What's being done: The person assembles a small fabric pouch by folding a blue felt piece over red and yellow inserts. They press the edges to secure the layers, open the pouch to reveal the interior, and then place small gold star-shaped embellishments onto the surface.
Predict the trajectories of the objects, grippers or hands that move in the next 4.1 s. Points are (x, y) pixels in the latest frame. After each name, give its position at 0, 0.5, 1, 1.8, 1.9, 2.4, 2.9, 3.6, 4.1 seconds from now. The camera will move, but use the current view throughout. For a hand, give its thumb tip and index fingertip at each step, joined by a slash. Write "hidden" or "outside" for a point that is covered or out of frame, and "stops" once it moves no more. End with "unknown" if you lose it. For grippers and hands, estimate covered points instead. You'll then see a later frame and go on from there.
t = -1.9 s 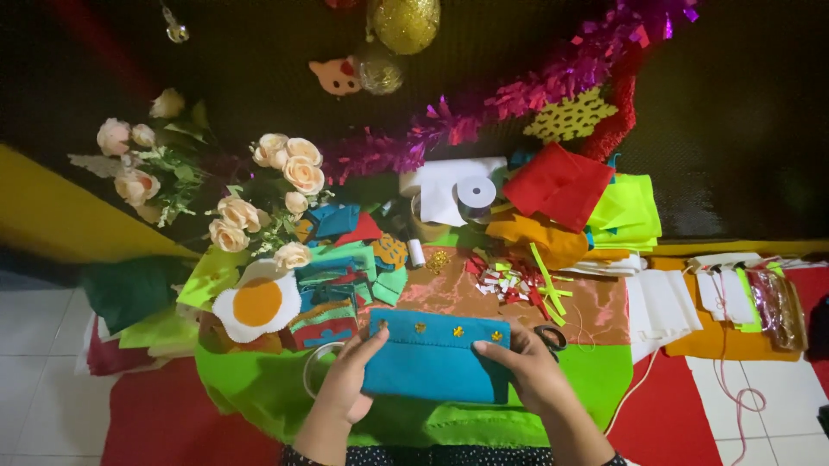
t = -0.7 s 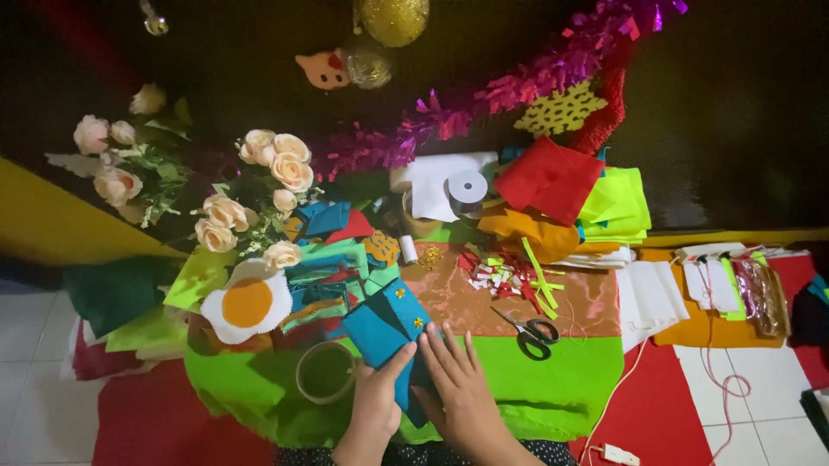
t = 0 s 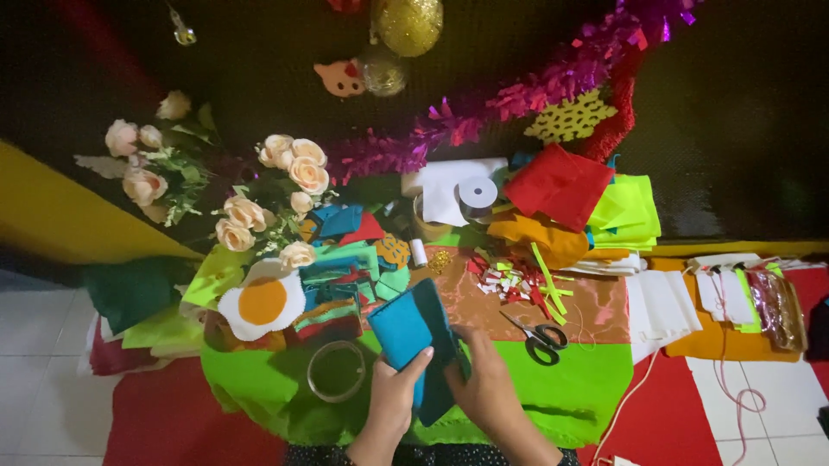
blue felt pouch with gold stars: (417, 347) (432, 349) (442, 356) (432, 341) (435, 343) (451, 386) (450, 368) stops
left hand: (425, 353)/(418, 354) (418, 349)/(385, 320) (419, 357)/(394, 314) (330, 345)/(371, 329) (323, 344)/(376, 325) (411, 374)/(413, 364) (412, 363)/(411, 348) (448, 373)/(442, 333) (448, 395)/(440, 348)
right hand: (455, 371)/(456, 330) (463, 348)/(453, 350) (470, 352)/(460, 344) (493, 337)/(500, 324) (497, 332)/(505, 309) (488, 321)/(488, 307) (487, 332)/(486, 324) (450, 371)/(448, 335) (454, 366)/(457, 328)

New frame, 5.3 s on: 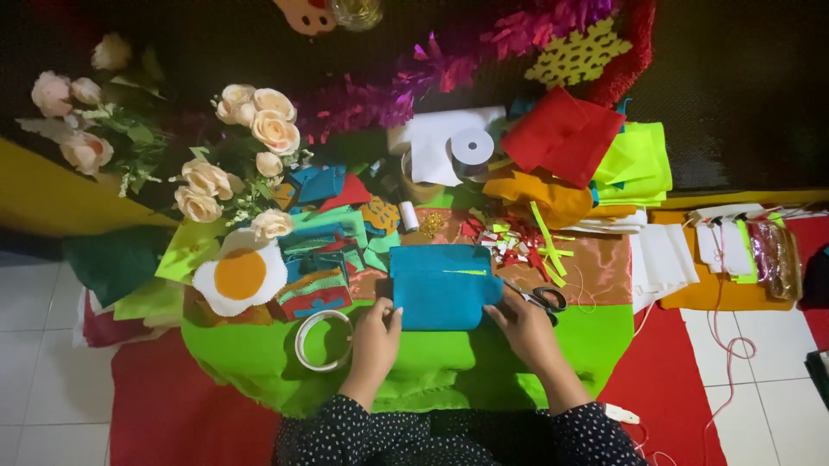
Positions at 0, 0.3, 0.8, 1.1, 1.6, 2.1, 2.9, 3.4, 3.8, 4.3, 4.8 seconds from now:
left hand: (403, 311)/(395, 311) (398, 315)/(394, 314) (395, 315)/(393, 317) (397, 311)/(378, 287) (469, 339)/(454, 289) (441, 332)/(456, 294) (446, 342)/(436, 330) (443, 339)/(434, 298) (448, 335)/(436, 288) (449, 334)/(435, 287) (444, 330)/(428, 283)
right hand: (486, 310)/(494, 302) (486, 307)/(498, 302) (484, 304)/(496, 296) (483, 304)/(498, 297) (485, 293)/(500, 281) (443, 253)/(445, 253) (446, 302)/(443, 284) (447, 316)/(441, 288) (450, 326)/(455, 289) (448, 320)/(464, 279) (439, 318)/(450, 275)

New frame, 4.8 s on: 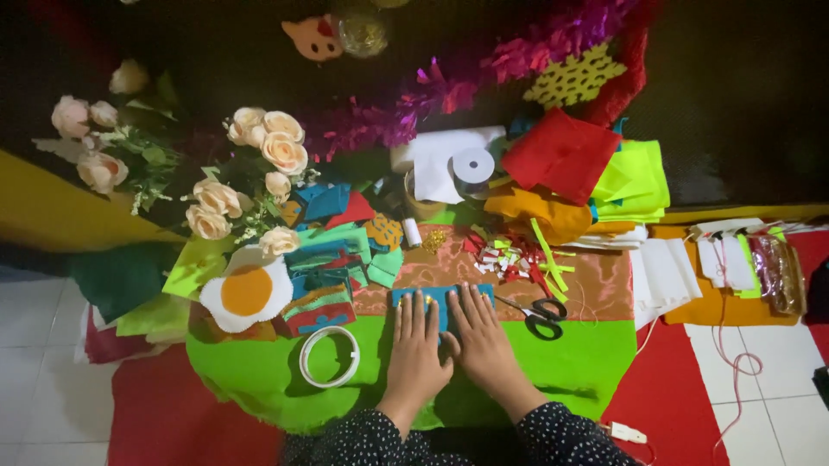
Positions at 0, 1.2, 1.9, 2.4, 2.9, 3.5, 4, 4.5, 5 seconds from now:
neon yellow felt strip: (547, 252) (543, 235) (586, 226) (584, 257) (583, 256) (611, 243) (586, 240) (580, 242) (628, 226)
right hand: (443, 334)/(453, 291) (546, 247)/(561, 240) (596, 231)/(609, 231) (547, 288)/(555, 284) (569, 289)/(569, 280) (616, 261)/(627, 245) (601, 259)/(599, 248) (593, 272)/(588, 260) (641, 245)/(653, 237)

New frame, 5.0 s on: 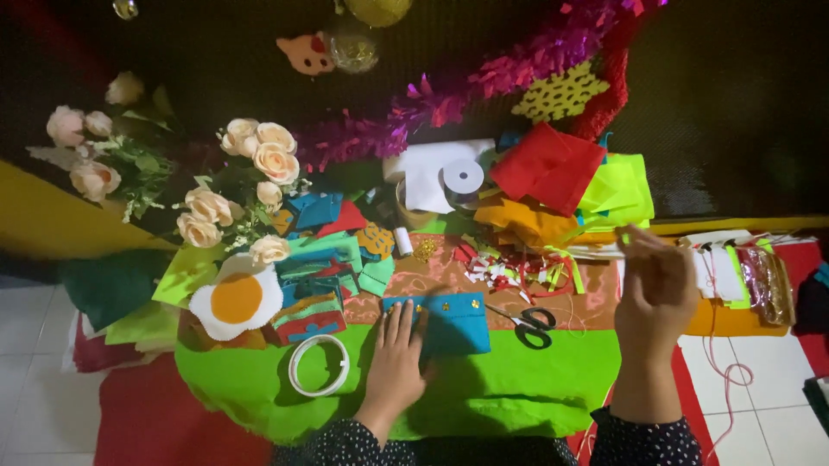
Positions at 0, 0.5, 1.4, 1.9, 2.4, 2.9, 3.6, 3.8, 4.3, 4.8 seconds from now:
neon yellow felt strip: (614, 234) (589, 274) (466, 348) (460, 340) (452, 342) (445, 363) (555, 272) (556, 263) hidden hidden
left hand: (429, 360)/(418, 319) (434, 361)/(423, 310) (442, 362)/(440, 338) (435, 370)/(443, 369) (413, 373)/(426, 369) (431, 403)/(435, 396) (421, 376)/(425, 366) (415, 367)/(419, 359) stops
right hand: (627, 253)/(639, 245) (582, 285)/(584, 267) (468, 354)/(470, 354) (475, 334)/(481, 333) (478, 318)/(480, 320) (447, 364)/(447, 364) (556, 279)/(561, 275) (557, 270)/(562, 270) (538, 276)/(539, 259) (530, 272)/(538, 268)

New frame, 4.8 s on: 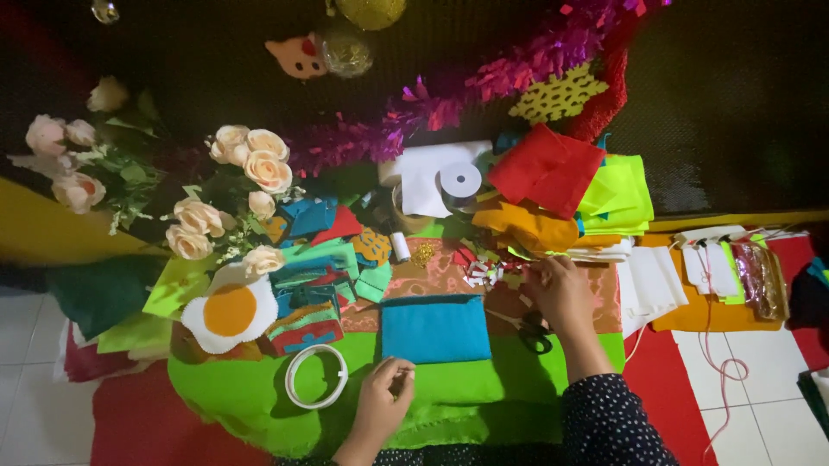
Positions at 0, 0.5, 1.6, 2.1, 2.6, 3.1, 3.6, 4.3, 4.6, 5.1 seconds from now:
red felt strip: hidden (528, 249) (535, 253) (575, 226) (550, 232) (542, 257) (477, 305) (478, 315) (443, 309) (448, 310)
left hand: (411, 376)/(415, 371) (412, 376)/(416, 369) (410, 379)/(413, 370) (411, 378)/(414, 369) (410, 377)/(413, 370) (407, 354)/(408, 342) (468, 334)/(458, 308) (458, 324)/(457, 322) (444, 315)/(441, 316) (443, 319)/(448, 315)
right hand: (527, 276)/(535, 272) (551, 248)/(552, 245) (560, 245)/(570, 250) (604, 232)/(610, 235) (571, 246)/(584, 246) (565, 263)/(581, 261) (519, 300)/(535, 295) (510, 322)/(523, 320) (552, 301)/(564, 298) (460, 326)/(460, 305)

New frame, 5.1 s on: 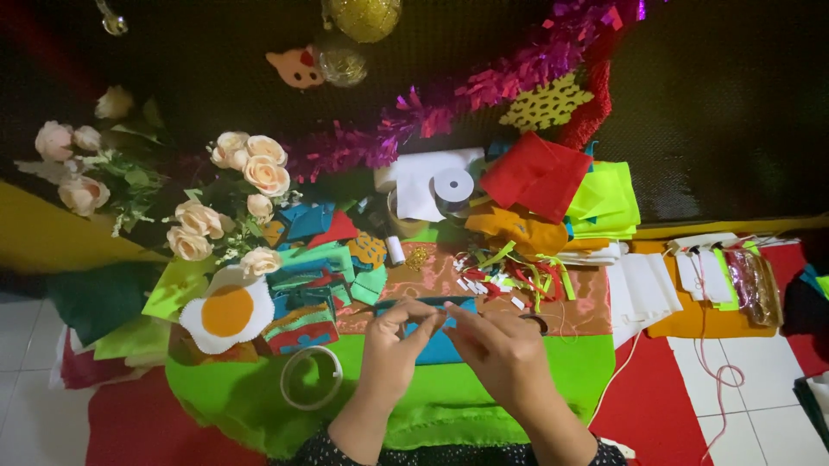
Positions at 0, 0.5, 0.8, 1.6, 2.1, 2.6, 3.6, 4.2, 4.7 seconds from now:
red felt strip: (440, 313) (466, 345) (454, 349) (423, 360) (432, 367) (421, 387) (420, 374) (417, 379) (413, 374)
left hand: (436, 322)/(440, 318) (432, 321)/(430, 293) (397, 333)/(401, 309) (422, 347)/(421, 326) (428, 390)/(372, 306) (428, 390)/(380, 319) (420, 394)/(397, 324) (420, 395)/(399, 331) (417, 388)/(401, 328)
right hand: (452, 328)/(451, 307) (477, 325)/(468, 307) (532, 275)/(538, 272) (425, 419)/(424, 398) (425, 369)/(417, 367) (521, 288)/(530, 261) (510, 309)/(514, 290) (457, 321)/(453, 305) (498, 323)/(498, 309)

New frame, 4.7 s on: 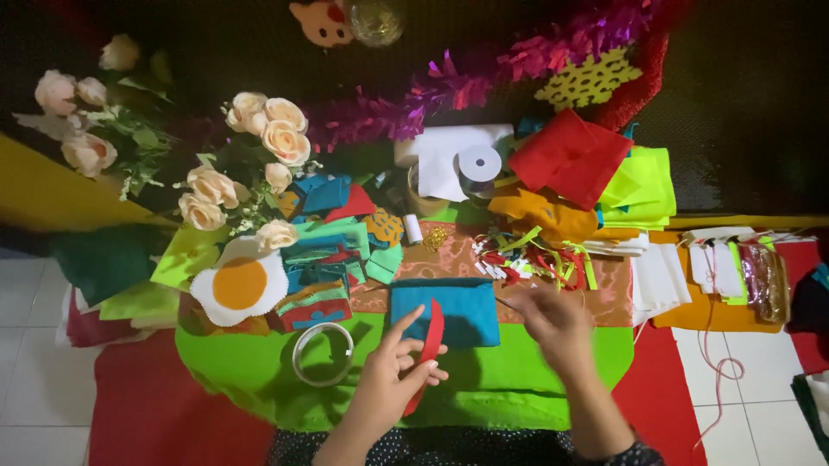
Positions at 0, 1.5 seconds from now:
left hand: (433, 369)/(418, 307) (427, 372)/(429, 328)
right hand: (518, 307)/(518, 293) (539, 259)/(533, 251)

